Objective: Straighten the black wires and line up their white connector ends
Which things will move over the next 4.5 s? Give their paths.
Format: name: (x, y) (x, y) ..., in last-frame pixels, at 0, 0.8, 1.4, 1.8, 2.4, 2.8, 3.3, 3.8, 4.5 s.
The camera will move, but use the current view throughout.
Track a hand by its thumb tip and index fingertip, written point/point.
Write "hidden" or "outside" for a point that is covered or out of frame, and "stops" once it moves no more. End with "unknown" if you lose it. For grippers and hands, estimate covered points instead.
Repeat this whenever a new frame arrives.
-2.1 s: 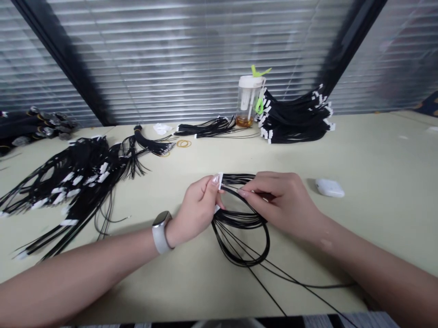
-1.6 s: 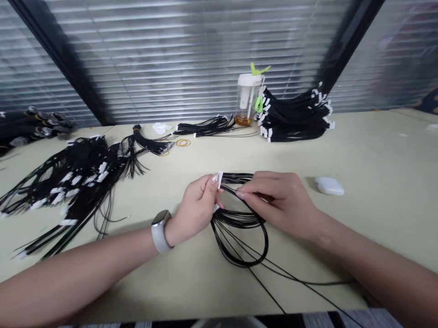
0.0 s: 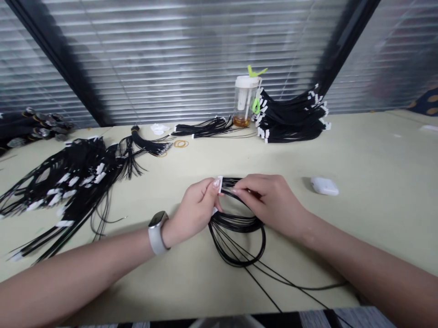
looped black wire bundle with white connectors: (237, 221) (236, 221) (237, 221) (236, 224) (234, 207) (233, 208) (231, 202) (232, 205) (236, 213)
left hand: (220, 181)/(222, 202) (222, 179)/(222, 201) (223, 181)/(221, 204) (223, 181)/(222, 205) (211, 171)/(216, 193) (210, 170)/(214, 194) (206, 169)/(213, 189) (210, 171)/(215, 194) (215, 175)/(217, 200)
right hand: (238, 191)/(234, 198) (239, 192)/(237, 199) (237, 191)/(237, 199) (238, 193)/(236, 199) (246, 189)/(242, 175) (249, 195)/(252, 192) (227, 225)/(239, 235) (232, 217)/(244, 228) (271, 152)/(278, 118)

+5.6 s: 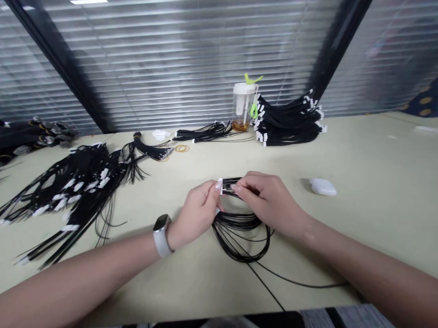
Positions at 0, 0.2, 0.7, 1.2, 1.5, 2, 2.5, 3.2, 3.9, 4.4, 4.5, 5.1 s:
looped black wire bundle with white connectors: (240, 220) (241, 220) (240, 221) (241, 223) (242, 224) (243, 229) (241, 225) (231, 200) (232, 199) (231, 199) (232, 201) (236, 215)
left hand: (222, 184)/(223, 203) (222, 185)/(224, 203) (223, 185)/(223, 205) (223, 184)/(223, 204) (224, 185)/(224, 206) (225, 189)/(225, 209) (224, 186)/(224, 205) (206, 170)/(212, 185) (205, 169)/(211, 187) (208, 171)/(212, 186) (209, 171)/(213, 187) (216, 178)/(217, 200)
right hand: (237, 187)/(245, 201) (237, 187)/(245, 200) (237, 192)/(239, 201) (238, 190)/(241, 203) (238, 190)/(238, 201) (237, 193)/(238, 204) (236, 192)/(237, 203) (256, 221)/(264, 233) (267, 155)/(264, 132) (255, 179)/(248, 179) (258, 172)/(251, 171) (244, 176)/(238, 179)

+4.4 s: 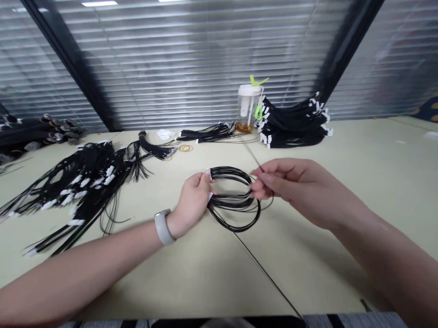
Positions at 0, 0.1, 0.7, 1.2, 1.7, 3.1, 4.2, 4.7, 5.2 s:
looped black wire bundle with white connectors: (234, 200) (235, 201) (239, 215) (240, 218) (240, 222) (240, 227) (232, 199) (241, 217) (242, 221)
left hand: (211, 171)/(215, 186) (212, 171)/(216, 187) (219, 178)/(220, 201) (219, 177)/(222, 199) (223, 183)/(225, 201) (227, 185)/(226, 206) (210, 168)/(214, 185) (221, 183)/(222, 200) (222, 186)/(222, 205)
right hand: (258, 180)/(252, 180) (262, 173)/(255, 172) (247, 176)/(242, 180) (245, 191)/(249, 200) (243, 193)/(246, 204) (239, 196)/(234, 205) (255, 170)/(253, 168) (242, 188)/(250, 200) (242, 191)/(243, 202)

